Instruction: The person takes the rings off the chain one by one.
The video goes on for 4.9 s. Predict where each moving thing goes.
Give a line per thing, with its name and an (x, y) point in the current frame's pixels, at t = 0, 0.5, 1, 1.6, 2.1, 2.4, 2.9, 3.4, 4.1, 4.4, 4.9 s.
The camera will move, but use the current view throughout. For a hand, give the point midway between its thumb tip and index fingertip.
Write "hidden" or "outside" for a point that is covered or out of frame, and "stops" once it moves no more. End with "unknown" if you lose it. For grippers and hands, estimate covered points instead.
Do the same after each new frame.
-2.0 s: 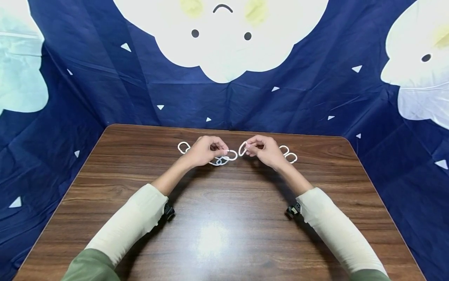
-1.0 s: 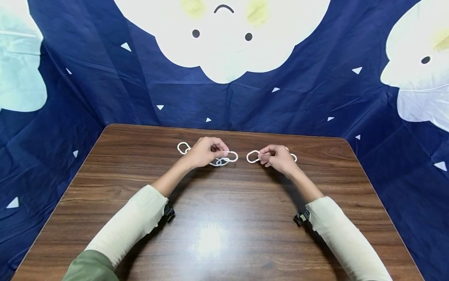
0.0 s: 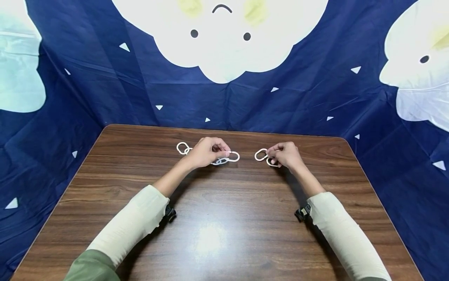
right hand: (262, 153) (267, 150) (267, 151) (263, 152) (256, 154) (250, 155) (239, 156) (232, 156) stops

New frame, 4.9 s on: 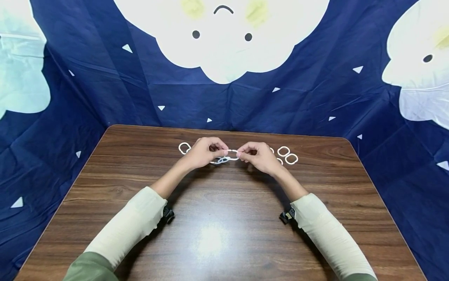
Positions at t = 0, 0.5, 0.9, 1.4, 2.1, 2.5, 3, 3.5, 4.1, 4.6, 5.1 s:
left hand: (221, 152) (219, 155) (217, 158) (215, 160) (216, 160) (216, 157) stops

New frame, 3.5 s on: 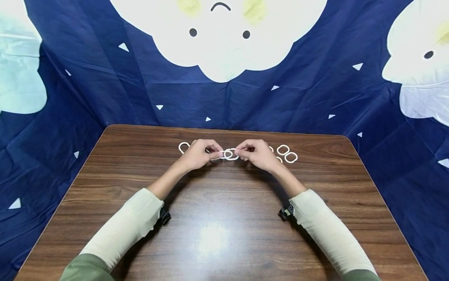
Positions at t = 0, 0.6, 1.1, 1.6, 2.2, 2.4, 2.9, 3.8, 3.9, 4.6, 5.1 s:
white plastic ring: (232, 155) (229, 155) (228, 157) (226, 158) (227, 159) (227, 159) (231, 159) (246, 161) (249, 161) (257, 161) (257, 162)
right hand: (229, 152) (227, 153) (225, 154) (223, 154) (223, 154) (222, 155) (228, 155) (245, 158) (248, 158) (258, 160) (259, 162)

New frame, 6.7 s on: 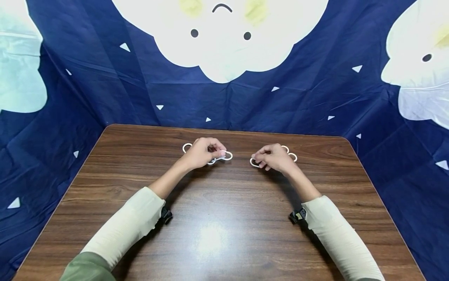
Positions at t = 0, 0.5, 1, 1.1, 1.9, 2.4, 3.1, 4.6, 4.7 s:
right hand: (248, 158) (236, 159) (228, 158) (227, 158) (225, 158) (226, 158) (227, 156) (229, 153) (229, 153)

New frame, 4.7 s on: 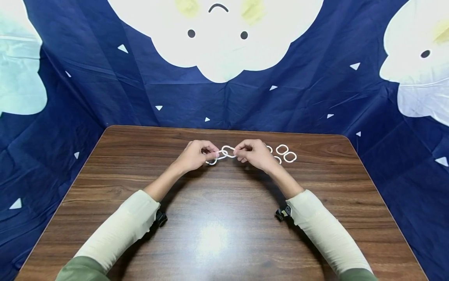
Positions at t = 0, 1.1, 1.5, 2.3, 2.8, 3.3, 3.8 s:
white plastic ring: (229, 151) (224, 157) (223, 159) (223, 159) (230, 159) (238, 161) (238, 163)
right hand: (228, 153) (221, 153) (220, 154) (219, 154) (227, 154) (236, 158) (239, 162)

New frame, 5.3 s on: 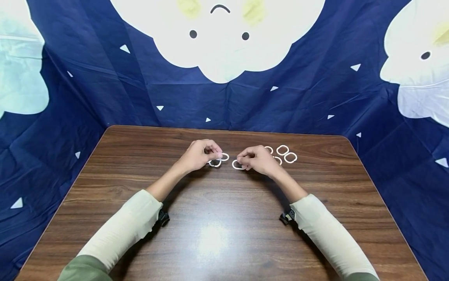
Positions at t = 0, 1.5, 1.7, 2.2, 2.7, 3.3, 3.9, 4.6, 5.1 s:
right hand: (231, 160) (221, 159) stops

